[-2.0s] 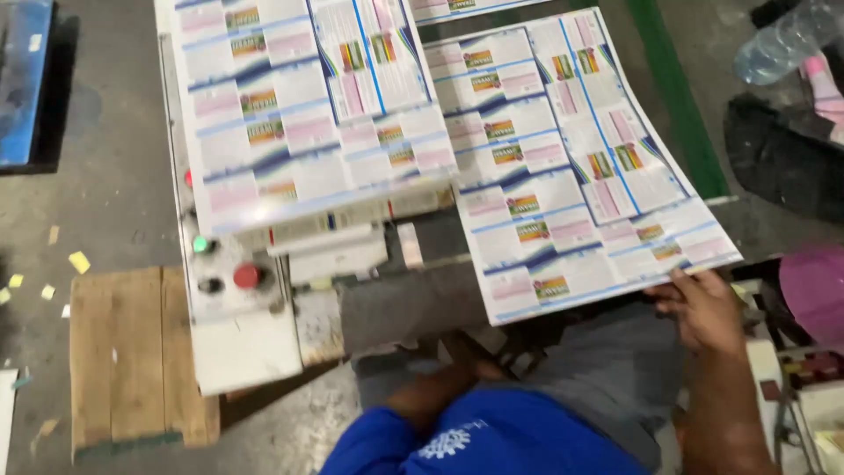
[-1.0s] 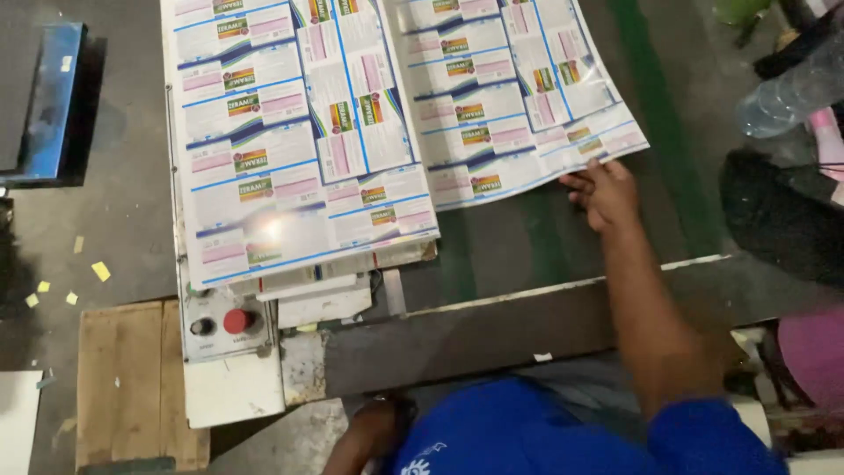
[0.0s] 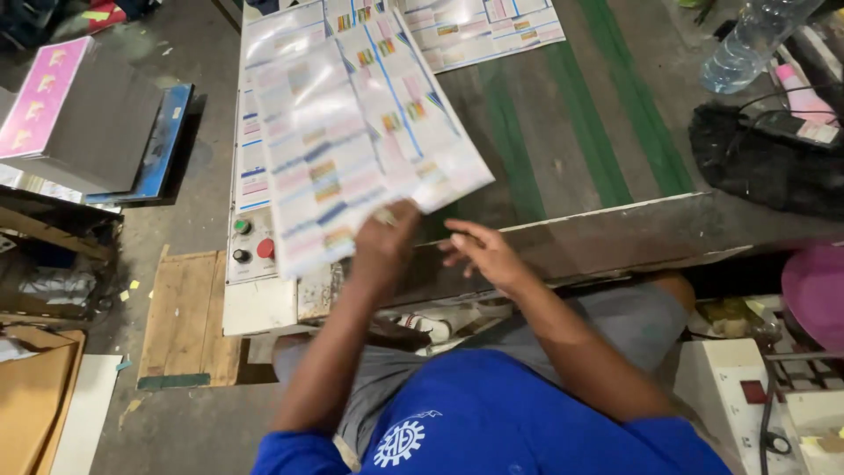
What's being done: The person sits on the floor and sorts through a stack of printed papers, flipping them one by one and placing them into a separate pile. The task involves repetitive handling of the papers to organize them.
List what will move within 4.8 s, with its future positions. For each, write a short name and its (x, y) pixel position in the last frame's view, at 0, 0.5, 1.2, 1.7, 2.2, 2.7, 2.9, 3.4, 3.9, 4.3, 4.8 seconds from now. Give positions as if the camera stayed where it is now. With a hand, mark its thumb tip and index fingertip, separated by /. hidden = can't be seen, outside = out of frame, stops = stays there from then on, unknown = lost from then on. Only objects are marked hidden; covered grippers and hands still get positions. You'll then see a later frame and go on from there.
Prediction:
printed label sheet: (363, 139) (473, 153) (463, 37) outside outside outside hidden hidden hidden hidden hidden
printed label sheet: (283, 40) (283, 40) (279, 4) outside (405, 46) (467, 48) (460, 28) outside outside outside hidden
printed label sheet: hidden hidden hidden hidden (286, 72) (313, 80) (312, 74) (328, 58) (412, 66) (497, 84) (482, 65)
left hand: (401, 222)/(405, 205) (397, 232)/(393, 211) (350, 187)/(344, 165) (357, 156)/(356, 141) (392, 182)/(387, 159) (358, 180)/(348, 158) (350, 175)/(351, 165) (384, 171)/(383, 156) (395, 179)/(390, 160) (371, 186)/(346, 156) (348, 162)/(349, 153)
right hand: (462, 241)/(452, 230) (558, 232)/(559, 221) (540, 128)/(538, 123) (492, 139)/(491, 136) (533, 190)/(534, 184) (570, 186)/(568, 181) (550, 154)/(547, 151) (497, 176)/(494, 170) (530, 180)/(525, 178) (600, 202)/(596, 197) (573, 174)/(571, 171)

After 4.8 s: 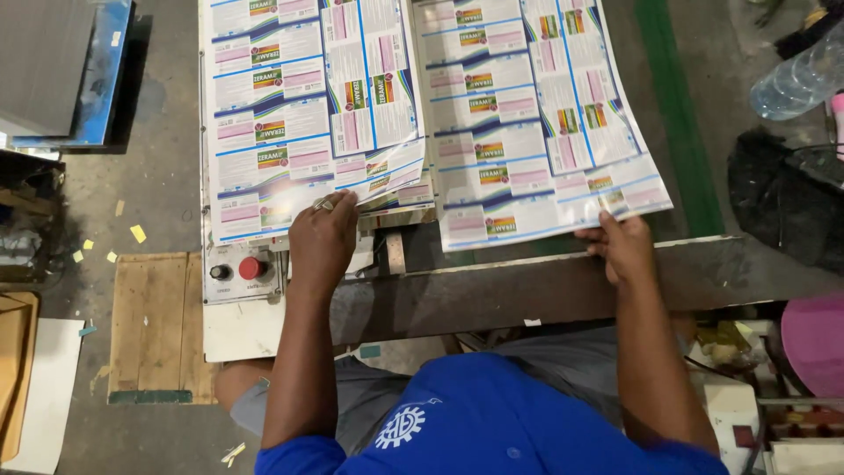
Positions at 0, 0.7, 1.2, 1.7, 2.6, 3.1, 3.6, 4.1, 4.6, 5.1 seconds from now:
printed label sheet: (534, 112) (560, 36) (560, 36) hidden hidden hidden hidden hidden hidden hidden
printed label sheet: (314, 103) (385, 133) (484, 144) (547, 147) (477, 47) (477, 47) (477, 47) hidden hidden hidden
printed label sheet: hidden (262, 109) (262, 109) (321, 104) (340, 147) (465, 160) (550, 169) (540, 124) (555, 83) (555, 83)
printed label sheet: hidden hidden hidden hidden (220, 126) (220, 126) (307, 114) (331, 109) (403, 121) (500, 140)
left hand: (352, 208)/(354, 196) (470, 246)/(464, 228) (387, 220)/(375, 194) (368, 224)/(352, 193) (458, 258)/(456, 236) (383, 229)/(364, 200) (362, 235)/(343, 200) (359, 228)/(356, 209) (405, 239)/(412, 218) (418, 250)/(411, 222)
right hand: (603, 214)/(600, 207) (503, 247)/(492, 232) (603, 249)/(596, 242) (636, 267)/(630, 261) (524, 253)/(516, 239) (605, 252)/(602, 243) (649, 280)/(648, 273) (615, 226)/(614, 220) (554, 244)/(553, 224) (562, 247)/(555, 241)

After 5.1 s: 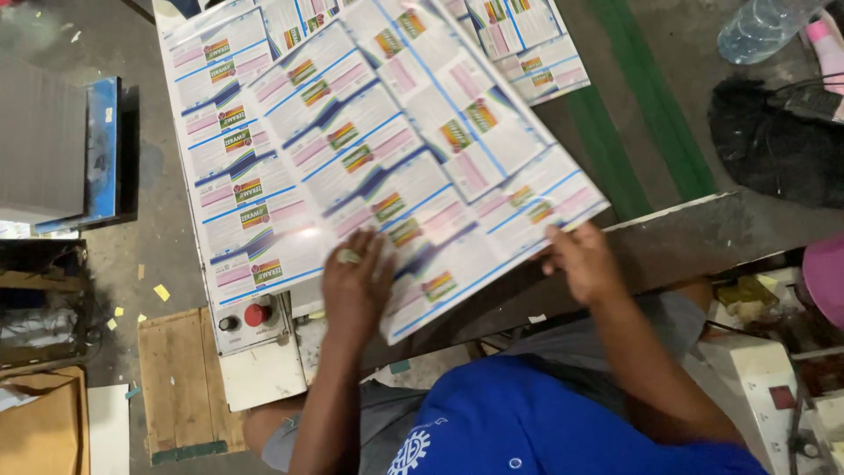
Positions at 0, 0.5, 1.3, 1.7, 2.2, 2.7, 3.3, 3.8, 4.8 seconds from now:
printed label sheet: (415, 158) (536, 142) (479, 104) (462, 58) (462, 58) (462, 58) hidden hidden hidden
printed label sheet: (244, 158) (282, 143) (272, 162) (294, 183) (388, 184) (513, 168) (484, 115) (464, 66) hidden
printed label sheet: hidden hidden hidden (142, 197) (142, 197) (142, 197) (205, 181) (148, 213) (519, 150)
left hand: (399, 265)/(387, 240) (348, 259)/(337, 234) (335, 253)/(331, 239) (400, 264)/(395, 248) (415, 272)/(402, 247) (346, 247)/(327, 225) (326, 244)/(320, 233) (370, 255)/(366, 242) (353, 251)/(324, 226)
right hand: (547, 234)/(540, 228) (651, 246)/(644, 238) (591, 181)/(586, 174) (530, 235)/(524, 218) (547, 239)/(539, 229) (664, 249)/(660, 242) (596, 194)/(591, 188) (546, 209)/(546, 192) (646, 239)/(642, 229)

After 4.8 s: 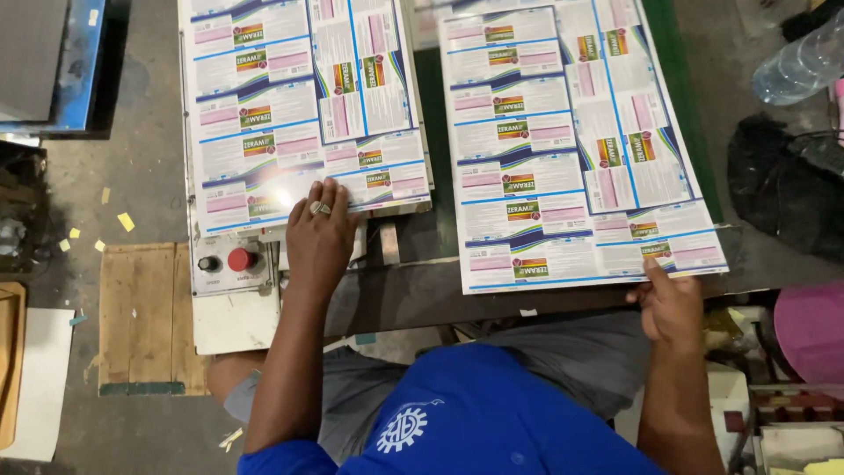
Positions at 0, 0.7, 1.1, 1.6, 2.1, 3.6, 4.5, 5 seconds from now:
printed label sheet: (574, 145) (540, 84) (570, 49) (570, 49) hidden hidden hidden hidden
printed label sheet: (306, 92) (301, 92) (363, 139) (462, 143) (564, 155) outside outside hidden
printed label sheet: hidden hidden (240, 111) (240, 111) (318, 88) (331, 178) (561, 151) (544, 68)
printed label sheet: hidden hidden hidden hidden hidden (230, 91) (306, 89) (313, 99)
left hand: (362, 217)/(337, 185) (337, 200)/(335, 189) (446, 256)/(446, 234) (374, 213)/(371, 194) (340, 211)/(332, 189) (390, 228)/(382, 206) (328, 197)/(329, 189) (334, 219)/(331, 209)
right hand: (649, 258)/(646, 249) (605, 193)/(600, 187) (519, 249)/(512, 229) (587, 238)/(582, 233) (649, 278)/(644, 271) (561, 235)/(553, 219) (644, 275)/(641, 264) (608, 185)/(603, 179)

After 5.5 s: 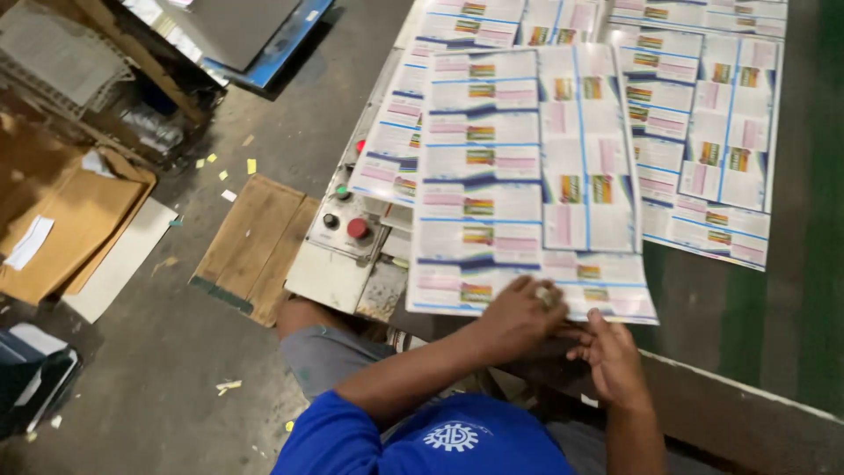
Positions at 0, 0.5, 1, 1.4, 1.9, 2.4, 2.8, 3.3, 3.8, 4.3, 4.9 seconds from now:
printed label sheet: (527, 182) (662, 244) (696, 258) (701, 208) (745, 90) (745, 90) (745, 90) (745, 90) hidden hidden hidden
printed label sheet: (422, 86) (422, 86) (482, 127) (491, 116) (521, 180) (655, 227) (719, 266) (736, 225) outside stops
printed label sheet: hidden hidden (524, 206) (524, 206) (524, 206) (524, 206) (493, 105) (513, 120) (593, 147) (638, 202) (711, 267)
printed label sheet: hidden hidden hidden hidden hidden hidden (528, 215) (528, 215) (528, 215) (528, 215) (504, 110)
left hand: (548, 321)/(556, 302) (484, 240)/(472, 197) (454, 213)/(459, 204) (451, 214)/(456, 203) (535, 310)/(547, 288) (472, 232)/(469, 194) (453, 210)/(465, 194) (458, 219)/(465, 209) (511, 262)/(522, 249) (492, 253)/(497, 230) (453, 208)/(460, 197)
right hand: (597, 320)/(586, 310) (719, 384)/(721, 367) (715, 410)/(719, 398) (695, 335)/(692, 325) (597, 321)/(595, 302) (702, 374)/(704, 364) (714, 424)/(718, 415) (700, 354)/(698, 347) (633, 339)/(633, 321) (646, 334)/(639, 324) (708, 417)/(702, 409)

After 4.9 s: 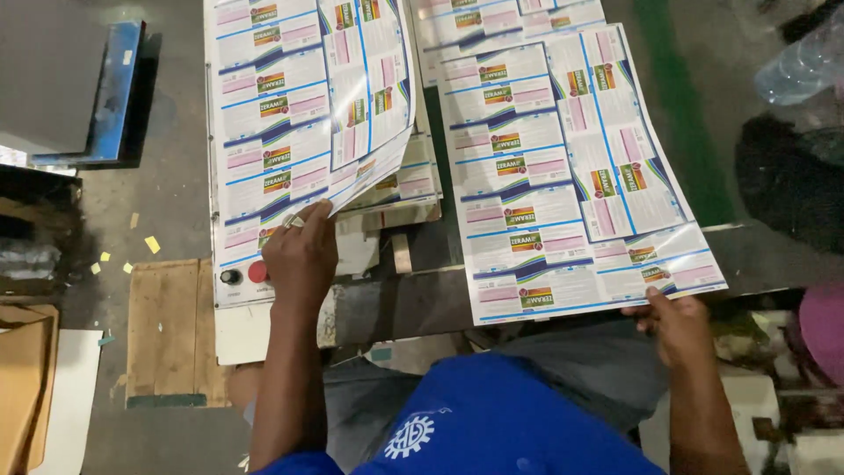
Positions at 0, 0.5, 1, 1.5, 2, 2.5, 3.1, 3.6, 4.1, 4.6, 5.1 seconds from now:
printed label sheet: (574, 174) (551, 142) (535, 88) (535, 88) (535, 88) hidden hidden hidden hidden hidden hidden
printed label sheet: (314, 112) (326, 130) (359, 166) (445, 177) (564, 184) (551, 160) (542, 79) (542, 79) (542, 79) hidden hidden
printed label sheet: (402, 182) (402, 182) (402, 182) (402, 182) (402, 182) (324, 134) (356, 144) (444, 168) (575, 171) (558, 166) (537, 115)
printed label sheet: hidden hidden hidden hidden hidden (237, 149) (237, 149) (237, 149) (237, 149) (338, 130) (329, 159)
left hand: (334, 220)/(333, 207) (349, 230)/(348, 220) (424, 260)/(430, 242) (392, 236)/(384, 211) (351, 226)/(340, 200) (347, 227)/(347, 216) (415, 256)/(414, 238) (425, 255)/(419, 231) (362, 233)/(342, 205) (354, 218)/(352, 213) (382, 263)/(378, 246)
right hand: (652, 288)/(646, 283) (620, 248)/(614, 242) (548, 261)/(542, 243) (585, 252)/(577, 245) (676, 287)/(672, 280) (646, 267)/(641, 259) (577, 249)/(577, 230) (569, 249)/(562, 246) (662, 280)/(654, 274) (633, 274)/(628, 269) (613, 245)/(616, 228)

